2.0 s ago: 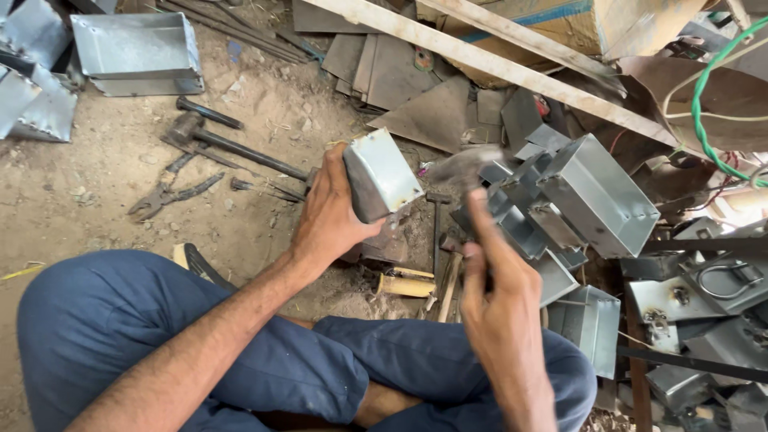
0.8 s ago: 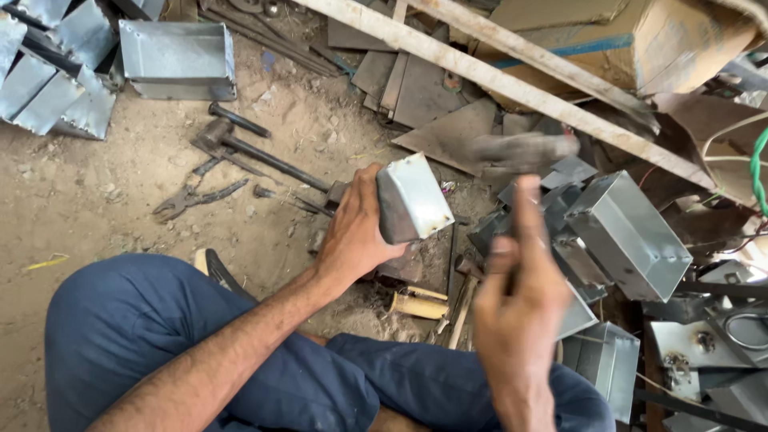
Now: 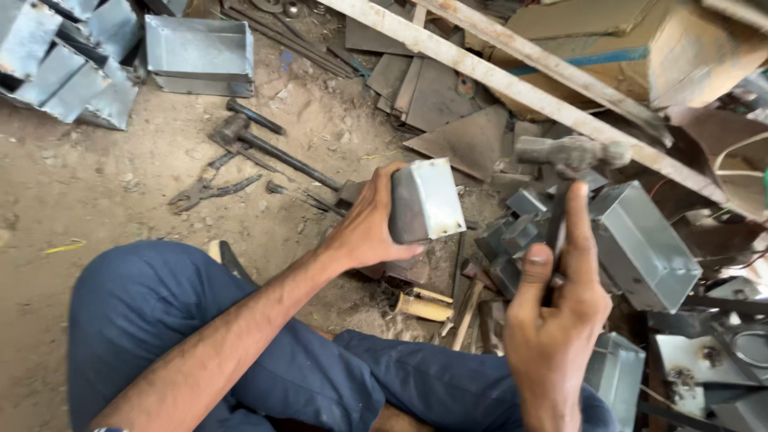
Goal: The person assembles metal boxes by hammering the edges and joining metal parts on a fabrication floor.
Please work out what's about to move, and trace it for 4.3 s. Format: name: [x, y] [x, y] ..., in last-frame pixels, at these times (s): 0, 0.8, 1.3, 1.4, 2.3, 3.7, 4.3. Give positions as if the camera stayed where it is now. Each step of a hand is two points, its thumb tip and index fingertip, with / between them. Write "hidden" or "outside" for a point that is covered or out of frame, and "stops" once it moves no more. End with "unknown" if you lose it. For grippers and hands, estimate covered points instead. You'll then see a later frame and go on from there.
rectangular sheet metal box: [425, 203] [390, 208] [393, 204] [388, 206] [392, 206] [461, 225] [400, 221]
ball-peen hammer with metal handle: [558, 216] [495, 277] [481, 262] [490, 269] [478, 255] [514, 299] [499, 300]
left hand: [419, 253]/[398, 160] [408, 241]/[432, 194] [409, 238]/[428, 189] [408, 235]/[428, 188] [410, 240]/[430, 195] [439, 273]/[414, 235] [399, 216]/[407, 217]
right hand: [536, 251]/[575, 196] [492, 300]/[505, 268] [477, 295]/[485, 256] [489, 292]/[498, 260] [480, 280]/[483, 244] [511, 293]/[509, 278] [497, 289]/[491, 276]

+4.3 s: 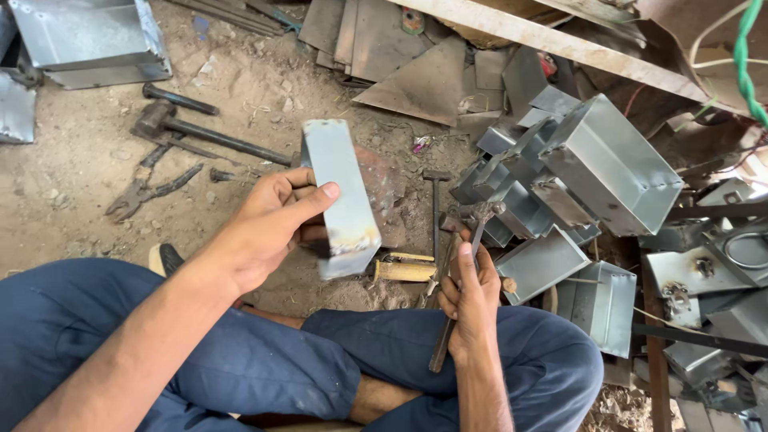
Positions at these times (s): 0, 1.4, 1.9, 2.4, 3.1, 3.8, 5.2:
rectangular sheet metal box: [338, 196] [344, 170] [344, 174] [345, 170] [340, 161] [338, 168] [367, 195]
ball-peen hammer with metal handle: [468, 258] [443, 246] [411, 222] [435, 216] [443, 222] [447, 262] [447, 250]
left hand: [334, 190]/[347, 189] [327, 186]/[315, 156] [332, 182]/[329, 161] [332, 178]/[327, 160] [326, 168]/[318, 148] [306, 158]/[303, 144] [334, 177]/[355, 182]
right hand: [463, 247]/[458, 233] [441, 255]/[450, 220] [437, 243]/[463, 189] [424, 246]/[453, 192] [415, 242]/[447, 190] [439, 253]/[429, 243] [416, 245]/[425, 235]

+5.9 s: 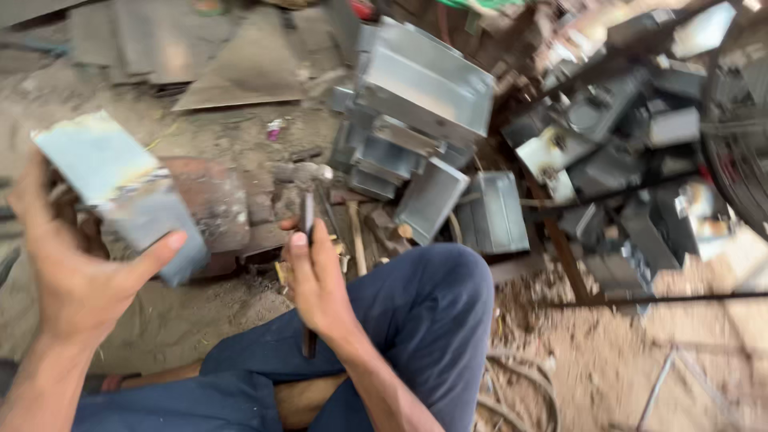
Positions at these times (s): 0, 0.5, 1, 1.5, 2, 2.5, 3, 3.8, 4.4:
rectangular sheet metal box: [120, 194] [121, 186] [146, 192] [157, 187] [157, 178] [178, 194] [145, 197] [174, 149] [160, 163]
ball-peen hammer with metal handle: [307, 228] [295, 234] [290, 194] [223, 192] [224, 174] [308, 206] [279, 231] [263, 206] [255, 237]
left hand: [178, 246]/[58, 162] [184, 239]/[38, 153] [192, 250]/[65, 157] [196, 243]/[76, 154] [202, 235]/[85, 142] [162, 230]/[109, 160] [44, 216]/[117, 192] [216, 152]/[160, 85] [194, 141]/[169, 115]
right hand: [293, 237]/[282, 227] [292, 245]/[299, 226] [290, 230]/[301, 174] [232, 228]/[212, 166] [234, 220]/[209, 141] [289, 214]/[297, 181] [251, 248]/[265, 204] [266, 217]/[251, 183] [244, 239]/[220, 213]

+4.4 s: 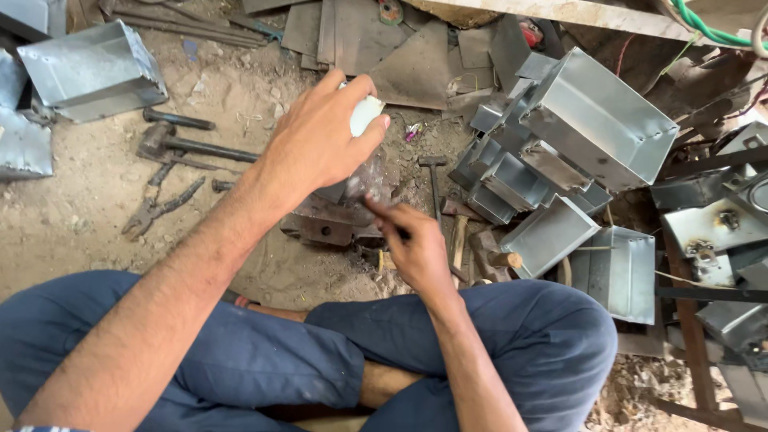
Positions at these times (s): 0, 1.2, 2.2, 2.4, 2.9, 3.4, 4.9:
rectangular sheet metal box: [349, 138] [338, 145] [324, 144] [313, 146] [319, 163] stops
ball-peen hammer with metal handle: [391, 222] [386, 199] [448, 190] [446, 181] [434, 190] [416, 195] [397, 202]
left hand: [382, 127]/[368, 102] [370, 132]/[357, 110] [294, 155]/[282, 122] [285, 176]/[289, 142] [304, 224]/[295, 135] [299, 178]/[294, 163] [291, 173]/[291, 168]
right hand: [381, 221]/[372, 193] [385, 201]/[370, 169] [442, 193]/[453, 166] [440, 190]/[457, 155] [431, 196]/[432, 158] [416, 217]/[413, 171] [388, 227]/[397, 180]

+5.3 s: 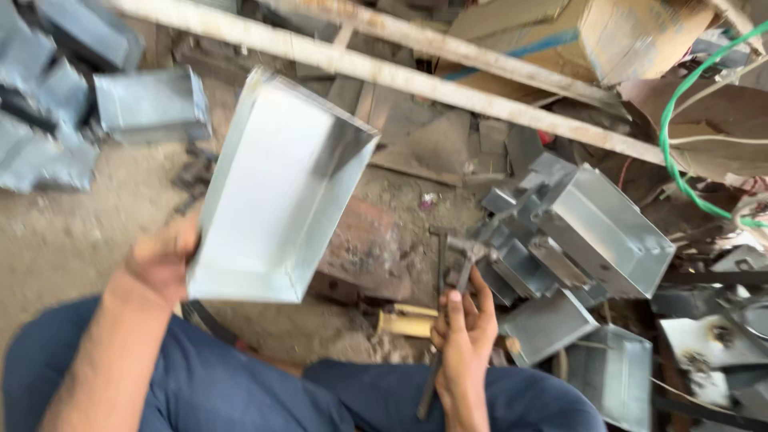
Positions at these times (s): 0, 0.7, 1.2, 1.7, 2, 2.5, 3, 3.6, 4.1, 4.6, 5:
rectangular sheet metal box: [278, 192] [334, 215] [337, 210] [343, 208] [342, 214] [344, 211] [318, 215] [297, 260] [291, 254] stops
ball-peen hammer with metal handle: [457, 294] [416, 280] [423, 268] [424, 263] [409, 237] [420, 234] [435, 307] [412, 272] [365, 239] [389, 245] [385, 249]
left hand: [195, 227]/[253, 206] [351, 272]/[296, 169] [352, 265]/[303, 176] [355, 264]/[305, 175] [354, 266]/[308, 179] [356, 265]/[306, 177] [342, 259]/[319, 189] [314, 262]/[302, 232] [310, 252]/[302, 237] stops
right hand: [453, 294]/[471, 268] [414, 280]/[422, 259] [418, 284]/[428, 257] [421, 275]/[439, 246] [407, 248]/[418, 222] [402, 249]/[411, 222] [444, 291]/[445, 275] [407, 280]/[420, 257] [373, 245]/[372, 221] [384, 252]/[387, 223] [383, 256]/[383, 220]

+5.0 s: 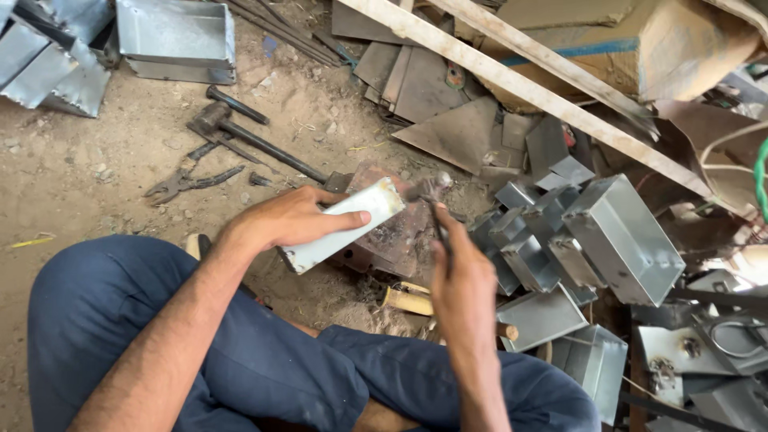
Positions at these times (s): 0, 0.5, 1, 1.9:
rectangular sheet metal box: [342, 224] [345, 222] [345, 181] [336, 191]
ball-peen hammer with metal handle: [443, 234] [481, 236] [451, 259] [455, 249]
left hand: [364, 223]/[347, 208] [364, 215]/[335, 204] [355, 184]/[329, 145] [343, 177]/[338, 185]
right hand: [438, 240]/[446, 205] [472, 249]/[477, 215] [448, 266]/[452, 235] [445, 262]/[462, 223]

